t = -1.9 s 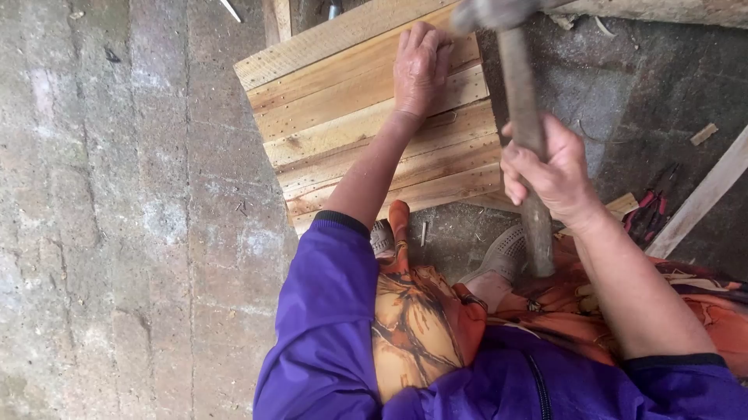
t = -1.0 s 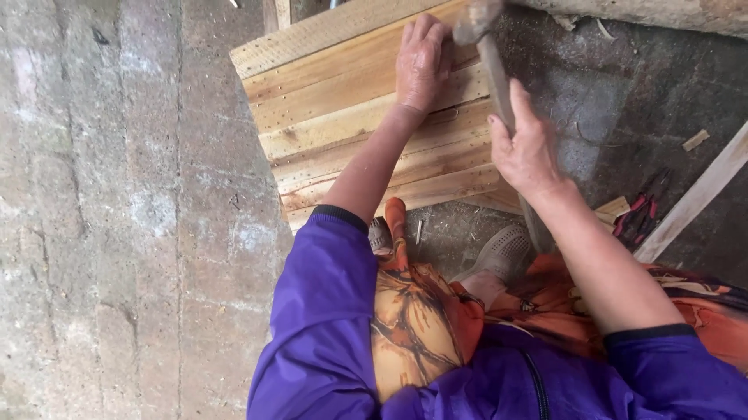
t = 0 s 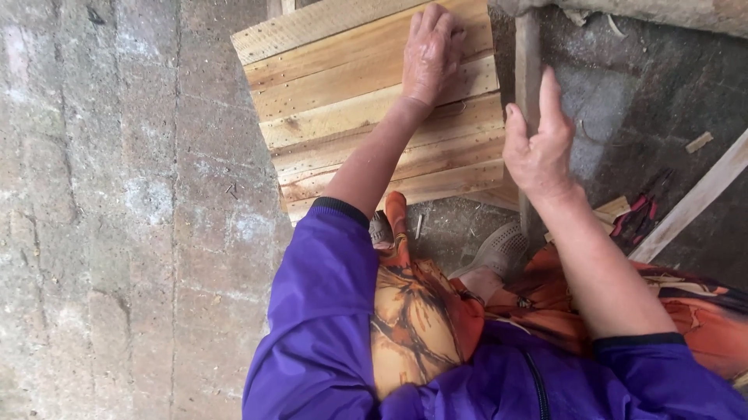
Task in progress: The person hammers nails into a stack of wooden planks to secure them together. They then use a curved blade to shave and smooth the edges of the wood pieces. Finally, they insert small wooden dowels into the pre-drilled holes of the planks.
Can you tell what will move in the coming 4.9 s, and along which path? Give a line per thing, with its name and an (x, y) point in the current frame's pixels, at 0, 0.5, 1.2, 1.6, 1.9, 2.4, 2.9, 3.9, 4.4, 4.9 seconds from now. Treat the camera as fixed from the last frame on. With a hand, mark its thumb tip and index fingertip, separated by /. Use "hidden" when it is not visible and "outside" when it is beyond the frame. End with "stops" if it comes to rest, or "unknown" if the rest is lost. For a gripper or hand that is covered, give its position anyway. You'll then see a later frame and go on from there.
wooden-handled hammer: (528, 93) (517, 98) (515, 96) (518, 88) (510, 95) (505, 100) (508, 98) (508, 104) (504, 107) (503, 119)
left hand: (460, 35)/(458, 29) (460, 52)/(457, 11) (462, 61)/(451, 26) (448, 49)/(451, 28) (450, 49)/(449, 26) (445, 50)/(447, 26) (443, 46)/(443, 26) (437, 49)/(438, 31) (437, 44)/(435, 36) (418, 43)/(426, 24)
right hand: (515, 102)/(529, 64) (506, 105)/(516, 74) (503, 95)/(512, 64) (507, 95)/(511, 67) (502, 96)/(506, 67) (497, 102)/(502, 72) (496, 99)/(496, 76) (500, 108)/(498, 82) (495, 120)/(495, 87) (492, 131)/(488, 104)

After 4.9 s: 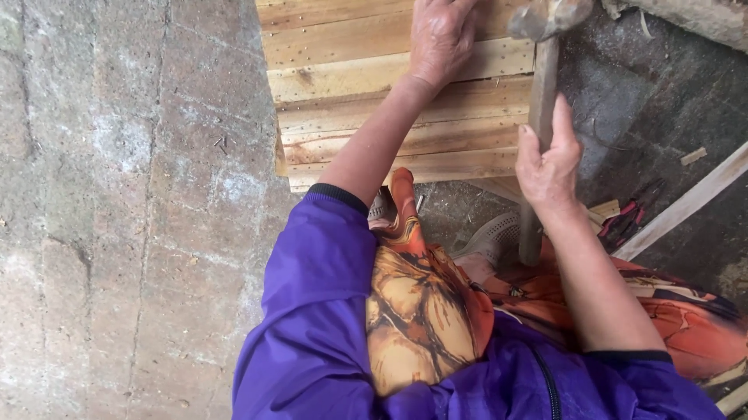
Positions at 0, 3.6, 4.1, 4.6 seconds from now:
wooden-handled hammer: (542, 114) (580, 81) (579, 83) (555, 77)
right hand: (527, 125)/(530, 95) (566, 84)/(572, 73) (561, 86)/(568, 80) (553, 78)/(557, 81)

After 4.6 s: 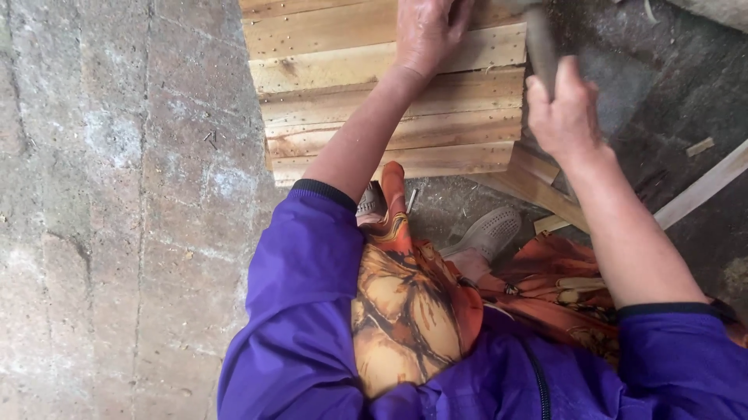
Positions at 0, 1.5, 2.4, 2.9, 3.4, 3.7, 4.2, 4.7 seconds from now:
wooden-handled hammer: (547, 72) (546, 77) (559, 125) (550, 123) (560, 131) (545, 132) (533, 124) (538, 121)
panel of nailed wooden planks: hidden (388, 67) (381, 80) (383, 71) (356, 109) (362, 84) (343, 63) (348, 66)
right hand: (544, 73)/(549, 76) (541, 78)/(546, 85) (544, 127)/(546, 139) (536, 125)/(538, 141) (549, 129)/(542, 148) (535, 129)/(536, 150) (520, 123)/(523, 130) (528, 123)/(527, 129)

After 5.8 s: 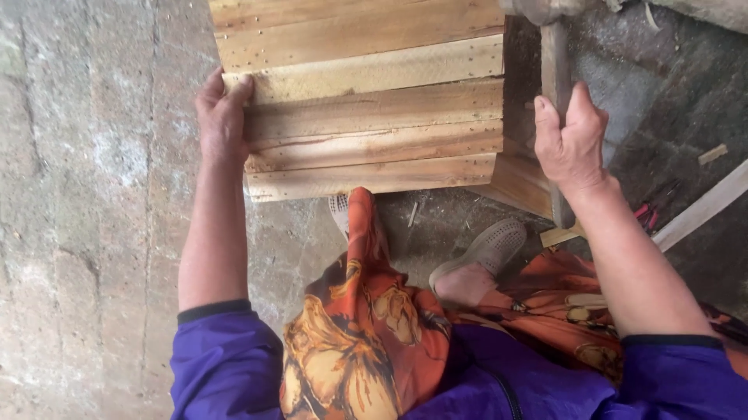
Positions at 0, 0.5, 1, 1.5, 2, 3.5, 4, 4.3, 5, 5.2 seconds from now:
wooden-handled hammer: (556, 93) (536, 72) (562, 62) (560, 73) (563, 75) (568, 64) (576, 50) (555, 68) (583, 97) (562, 133)
panel of nailed wooden planks: (365, 72) (364, 72) (365, 70) (361, 79) (355, 79) (366, 75) (377, 67) (373, 76) (375, 77) (381, 81)
left hand: (246, 79)/(229, 61) (247, 82)/(234, 59) (250, 86)/(234, 60) (241, 93)/(209, 67) (233, 89)/(200, 71) (244, 95)/(220, 75) (254, 92)/(232, 73) (256, 94)/(236, 73) (260, 100)/(245, 77) (262, 101)/(244, 85)
right hand: (543, 93)/(553, 113) (534, 79)/(544, 88) (551, 75)/(558, 86) (549, 84)/(564, 103) (549, 87)/(556, 95) (542, 75)/(548, 77) (553, 68)/(566, 85) (542, 69)/(554, 82) (576, 79)/(569, 97) (563, 111)/(551, 130)

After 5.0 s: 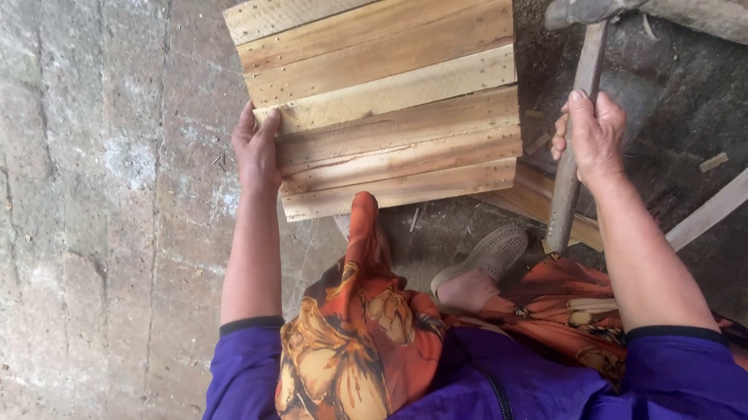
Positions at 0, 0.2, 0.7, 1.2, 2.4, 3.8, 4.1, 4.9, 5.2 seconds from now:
wooden-handled hammer: (579, 114) (562, 147) (556, 159) (526, 168) stops
panel of nailed wooden planks: (383, 93) (390, 97) (393, 97) (392, 99) (391, 104) (393, 106) (390, 106) (398, 106) (397, 110)
right hand: (575, 96)/(569, 112) (564, 125)/(553, 143) (548, 150)/(547, 158) (526, 99)/(519, 104) (515, 40)/(521, 30) (523, 33)/(519, 34) (515, 25)/(513, 31) (529, 25)/(526, 31) (533, 33)/(529, 34)

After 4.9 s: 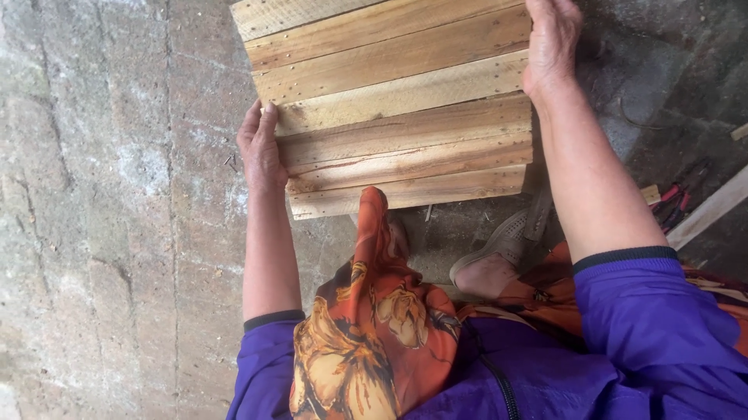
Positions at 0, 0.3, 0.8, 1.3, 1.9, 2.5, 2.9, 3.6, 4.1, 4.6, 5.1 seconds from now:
panel of nailed wooden planks: (395, 93) (394, 98) (387, 107) (396, 110) (404, 89) stops
small wooden dowel: (428, 213) (428, 213) (428, 213) (428, 213) (474, 149) (576, 7) (588, 16) (511, 92) hidden hidden hidden
left hand: (273, 108)/(265, 96) (276, 111)/(270, 99) (269, 116)/(268, 109) (262, 118)/(262, 115) (321, 90)/(307, 61) (444, 69)/(454, 28) (458, 73)/(464, 21) (487, 98)/(485, 98) (436, 53)/(428, 4) (434, 46)/(422, 1) (432, 42)/outside
right hand: outside (534, 2)/(530, 3) (637, 75)/(629, 82) (479, 195)/(475, 201) (521, 162)/(517, 170) outside (567, 4)/(565, 1) (506, 103)/(505, 104) (543, 8)/(549, 6) outside outside

